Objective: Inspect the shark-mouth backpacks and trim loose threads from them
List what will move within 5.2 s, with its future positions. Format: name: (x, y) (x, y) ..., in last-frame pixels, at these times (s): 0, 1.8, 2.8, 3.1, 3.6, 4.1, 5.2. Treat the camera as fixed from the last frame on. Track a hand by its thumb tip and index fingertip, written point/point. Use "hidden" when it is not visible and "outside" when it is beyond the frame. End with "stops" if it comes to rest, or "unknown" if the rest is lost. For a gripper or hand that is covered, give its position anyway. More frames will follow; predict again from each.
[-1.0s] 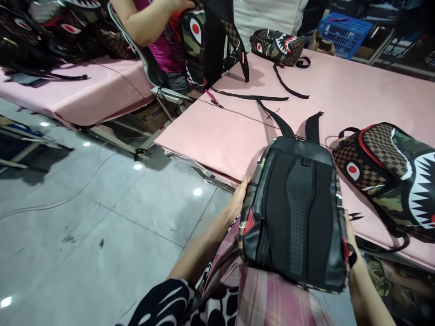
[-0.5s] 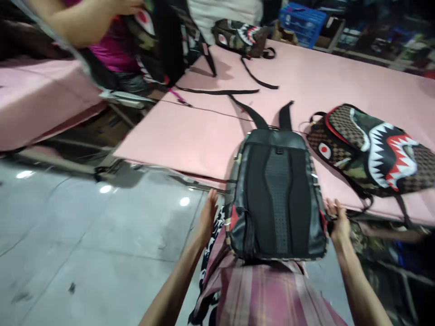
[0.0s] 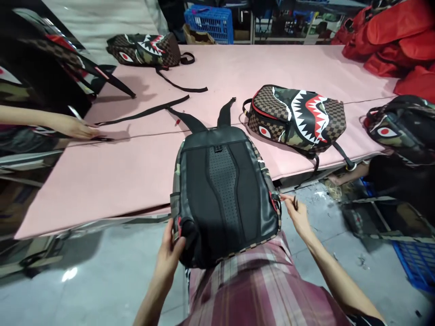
shark backpack with black padded back: (224, 194) (207, 167) (238, 179) (241, 180) (231, 179) (232, 182) (236, 183)
clear pen with black grip: hidden (128, 110) (203, 164) (211, 171) (234, 186) (234, 194) (232, 226)
small black thread snips: (295, 203) hidden hidden (214, 172) (225, 195) (224, 200) (217, 226)
left hand: (185, 229)/(173, 217) (187, 201)/(181, 187) (188, 178)/(193, 182) (189, 181)/(197, 189) (188, 194)/(198, 205) (191, 195)/(195, 211) (196, 199)/(202, 213)
right hand: (283, 200)/(278, 195) (113, 111)/(115, 115) (196, 167)/(208, 175) (199, 177)/(204, 176) (211, 194)/(214, 195) (211, 198)/(213, 199) (213, 210)/(209, 214)

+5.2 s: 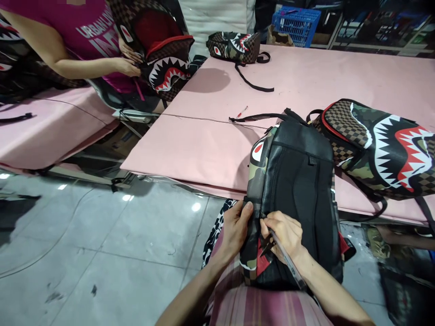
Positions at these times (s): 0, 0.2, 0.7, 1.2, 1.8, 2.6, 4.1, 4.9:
clear pen with black grip: (284, 254) (284, 254) (285, 256) (286, 256) (286, 255) (285, 249) (297, 218) (294, 222)
small black thread snips: (267, 244) (267, 243) (266, 246) (268, 245) (268, 244) (267, 242) (284, 223) (280, 227)
right hand: (265, 224)/(261, 227) (265, 222)/(262, 226) (265, 222)/(262, 227) (266, 224)/(263, 228) (265, 224)/(262, 227) (263, 222)/(262, 225) (268, 212)/(271, 215) (267, 214)/(269, 218)

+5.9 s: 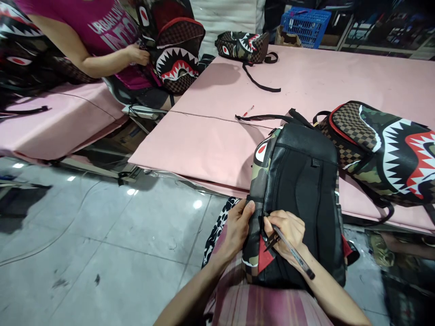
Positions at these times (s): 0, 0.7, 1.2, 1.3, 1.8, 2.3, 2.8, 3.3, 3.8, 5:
clear pen with black grip: (290, 246) (287, 254) (287, 257) (286, 255) (286, 255) (287, 256) (287, 252) (302, 222) (299, 227) (295, 235)
small black thread snips: (271, 242) (269, 243) (269, 246) (269, 243) (269, 243) (270, 246) (269, 242) (289, 228) (284, 231) (279, 235)
right hand: (267, 220)/(267, 225) (266, 222)/(266, 228) (266, 223)/(266, 227) (267, 223)/(266, 228) (266, 223)/(265, 228) (266, 223)/(265, 228) (267, 222)/(266, 227) (275, 215)/(278, 221) (271, 218)/(273, 220) (269, 219)/(271, 224)

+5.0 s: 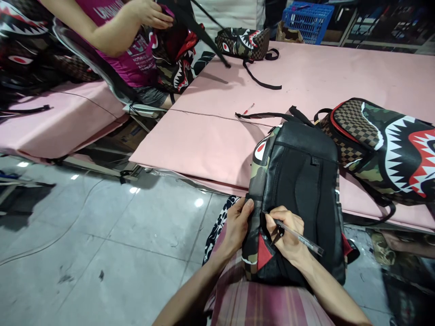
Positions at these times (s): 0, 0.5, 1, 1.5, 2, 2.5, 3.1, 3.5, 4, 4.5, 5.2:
clear pen with black grip: (294, 234) (293, 247) (288, 248) (295, 221) (287, 225) (291, 230) (290, 246) (285, 249) (287, 250) (288, 247) (286, 243)
small black thread snips: (278, 234) (274, 242) (269, 240) (283, 225) (275, 229) (276, 234) (272, 243) (268, 244) (269, 244) (270, 243) (269, 239)
right hand: (268, 218)/(270, 222) (265, 221)/(266, 226) (265, 222)/(265, 227) (270, 215)/(272, 218) (264, 217)/(266, 221) (264, 219)/(266, 223) (262, 222)/(263, 226) (262, 223)/(263, 229) (262, 223)/(263, 228) stops

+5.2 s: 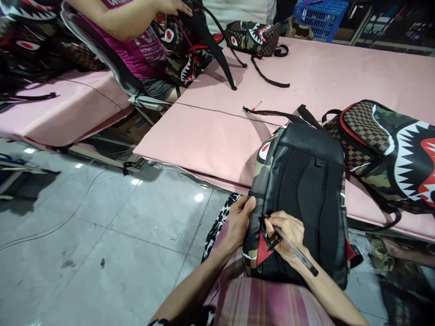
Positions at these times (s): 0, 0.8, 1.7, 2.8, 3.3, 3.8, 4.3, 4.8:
clear pen with black grip: (292, 245) (292, 248) (290, 251) (290, 247) (289, 244) (289, 247) (291, 251) (295, 226)
small black thread snips: (274, 241) (274, 243) (273, 244) (273, 241) (272, 238) (272, 241) (274, 244) (281, 226)

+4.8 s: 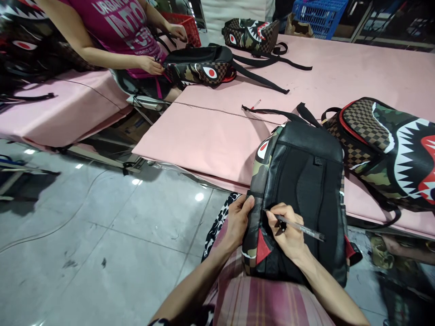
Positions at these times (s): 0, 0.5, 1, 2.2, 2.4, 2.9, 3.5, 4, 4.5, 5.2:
clear pen with black grip: (294, 225) (296, 221) (297, 220) (296, 220) (296, 221) (299, 221) (296, 218) stops

